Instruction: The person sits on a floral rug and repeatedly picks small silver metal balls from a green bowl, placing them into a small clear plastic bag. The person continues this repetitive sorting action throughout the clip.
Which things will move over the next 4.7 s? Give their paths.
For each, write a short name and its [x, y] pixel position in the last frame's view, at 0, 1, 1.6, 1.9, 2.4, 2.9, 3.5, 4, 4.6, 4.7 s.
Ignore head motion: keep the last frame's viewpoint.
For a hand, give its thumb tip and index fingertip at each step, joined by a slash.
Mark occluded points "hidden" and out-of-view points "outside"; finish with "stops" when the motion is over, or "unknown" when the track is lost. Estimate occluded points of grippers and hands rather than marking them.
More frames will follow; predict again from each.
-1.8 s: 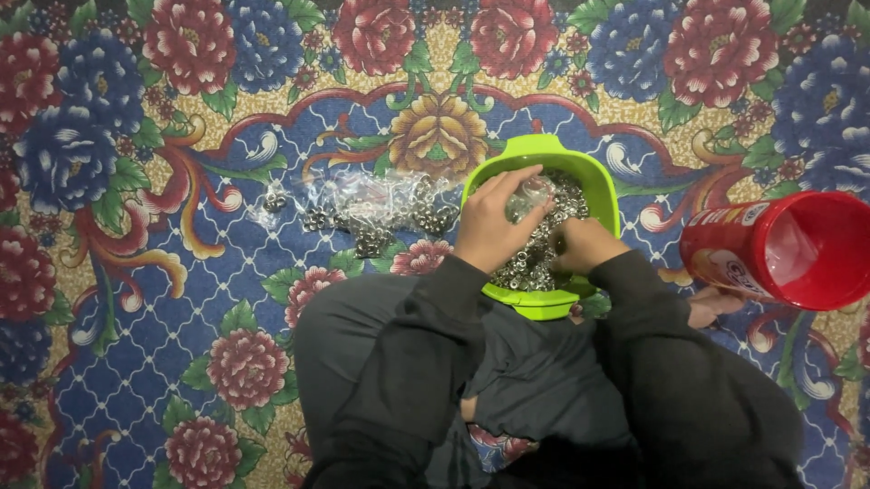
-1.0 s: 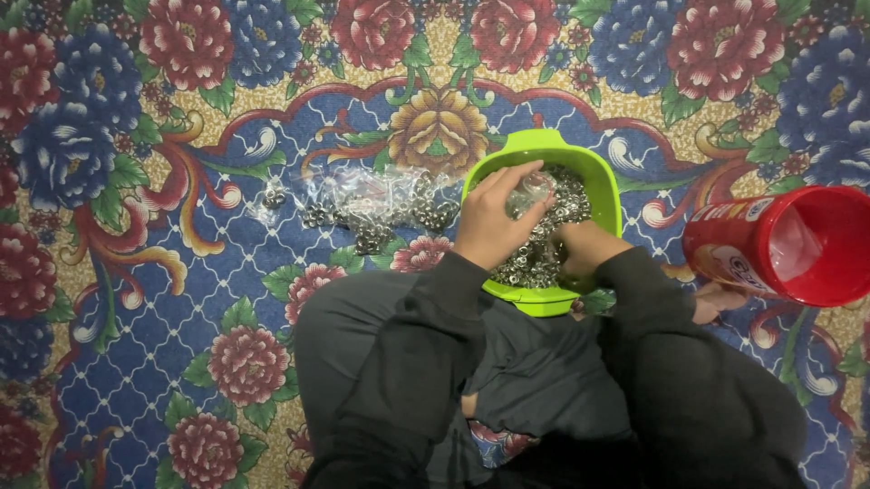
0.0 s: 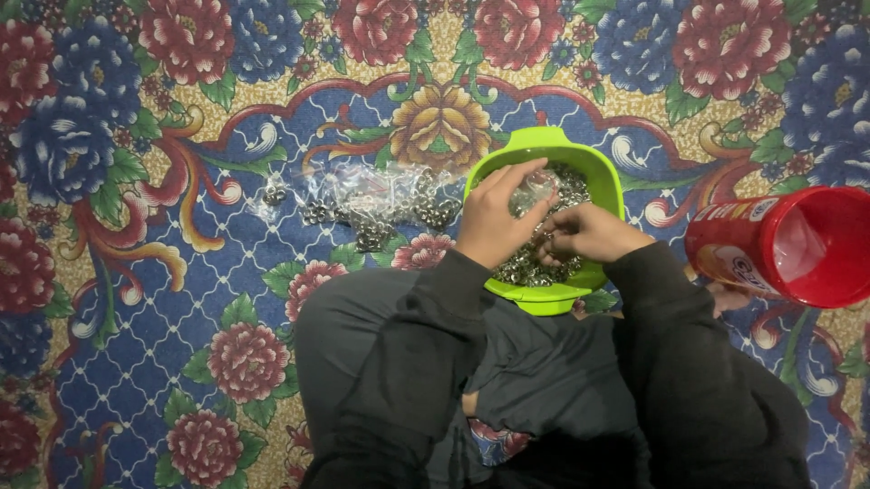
right hand: [544, 255]/[532, 247] [537, 254]/[538, 247] [546, 245]/[546, 238] [546, 246]/[544, 241] [533, 259]/[537, 251] [543, 249]/[545, 242] [545, 246]/[546, 239] [554, 233]/[554, 227] [546, 244]/[548, 217] [548, 247]/[544, 225]

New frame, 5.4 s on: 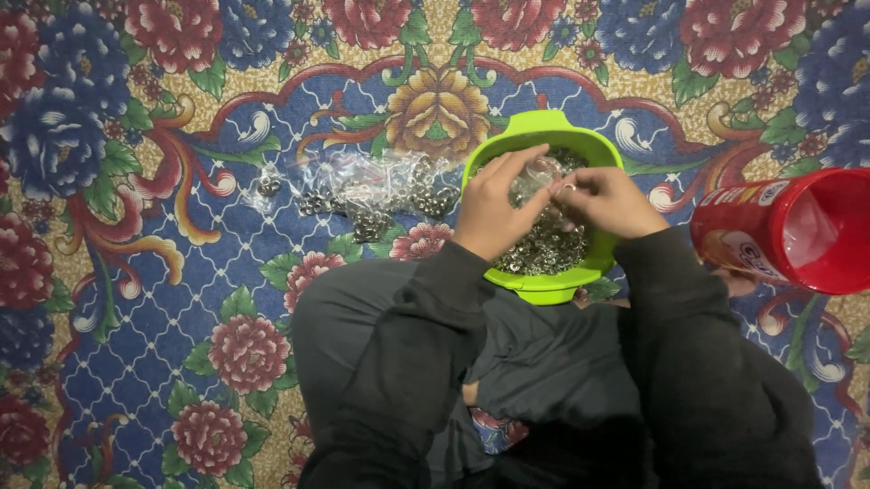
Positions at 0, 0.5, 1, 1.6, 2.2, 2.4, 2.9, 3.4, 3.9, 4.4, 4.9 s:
handful of small silver metal pieces: [559, 194] [560, 205] [563, 203] [564, 209] [565, 216] [565, 216] [565, 202] [563, 200] [562, 198] [567, 174] [551, 168]
right hand: [555, 192]/[553, 197] [569, 190]/[547, 188] [568, 210]/[554, 197] [563, 240]/[563, 230] [568, 208]/[548, 213] [576, 208]/[550, 209] [568, 204]/[562, 190] [544, 218]/[539, 210] [554, 204]/[551, 199] [568, 185]/[564, 170] [550, 177]/[556, 164]

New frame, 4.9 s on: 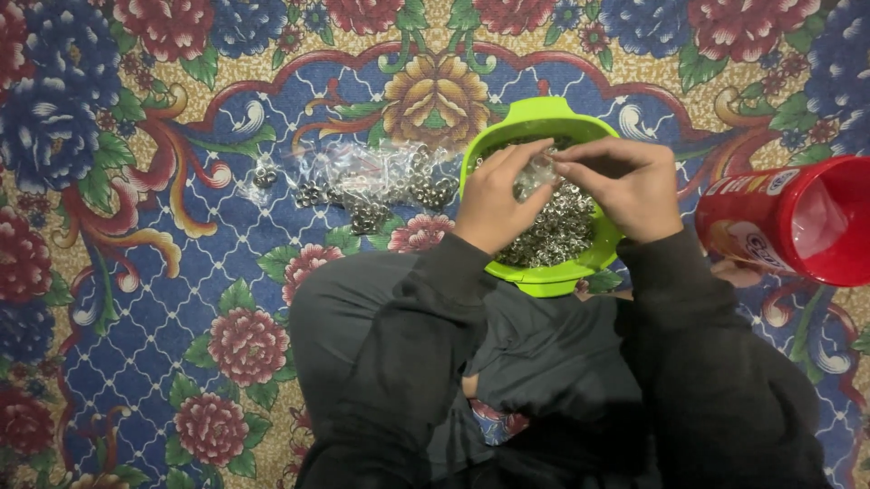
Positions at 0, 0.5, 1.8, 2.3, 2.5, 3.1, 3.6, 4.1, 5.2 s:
small clear plastic bag: [534, 173] [531, 167] [521, 161] [521, 161] [521, 161] [523, 163] [548, 173] [640, 166] [639, 171]
left hand: [549, 182]/[552, 142] [550, 173]/[544, 134] [541, 164]/[534, 128] [541, 161]/[532, 127] [540, 161]/[532, 126] [542, 164]/[535, 129] [557, 170]/[557, 138] [531, 214]/[548, 166] [552, 192]/[546, 189]
right hand: [550, 167]/[556, 153] [577, 155]/[576, 143] [534, 197]/[532, 185] [554, 186]/[536, 176] [557, 191]/[538, 179] [544, 194]/[534, 177] [536, 217]/[537, 128] [616, 190]/[626, 141] [615, 178]/[625, 153]

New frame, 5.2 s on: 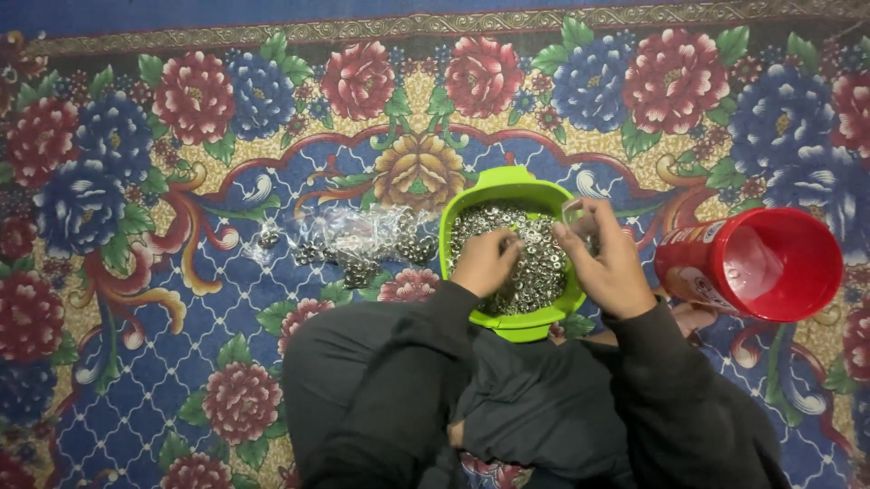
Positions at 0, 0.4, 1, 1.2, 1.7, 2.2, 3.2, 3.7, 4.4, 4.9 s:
left hand: [520, 243]/[516, 241] [506, 210]/[524, 215] [517, 237]/[538, 217] [516, 236]/[525, 216] [486, 267]/[495, 234] [496, 258]/[500, 248] [509, 225]/[527, 220] [512, 236]/[520, 222] [498, 249]/[498, 226] [507, 250]/[503, 245]
right hand: [561, 228]/[568, 209] [566, 222]/[569, 211] [553, 229]/[559, 216] [562, 223]/[565, 205] [585, 222]/[578, 185] [587, 210]/[580, 186] [578, 211]/[570, 188] [573, 213]/[567, 193] [564, 215]/[562, 196] [559, 219]/[558, 205]

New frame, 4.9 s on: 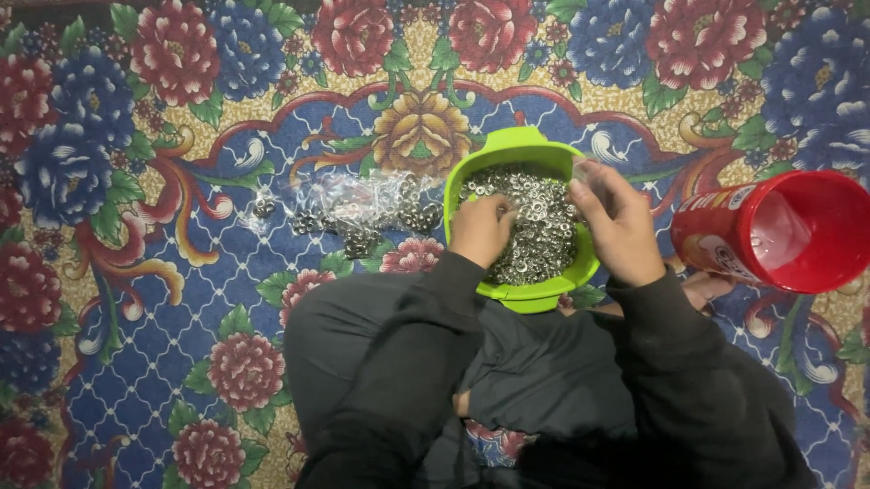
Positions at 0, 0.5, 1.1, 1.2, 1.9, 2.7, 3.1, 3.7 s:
handful of small silver metal pieces: hidden hidden hidden [525, 223] [524, 220] [522, 244] [521, 254] [522, 214]
left hand: [514, 219]/[509, 213] [520, 201]/[528, 192] [517, 237]/[518, 219] [526, 226]/[528, 219] [526, 214]/[530, 203] [517, 271]/[521, 258] [521, 261]/[522, 258] [519, 194]/[535, 187]
right hand: [574, 186]/[572, 170] [562, 190]/[566, 173] [556, 191]/[564, 176] [559, 192]/[565, 178] [558, 192]/[566, 175] [549, 195]/[557, 175] [556, 193]/[566, 170] [558, 191]/[563, 165]

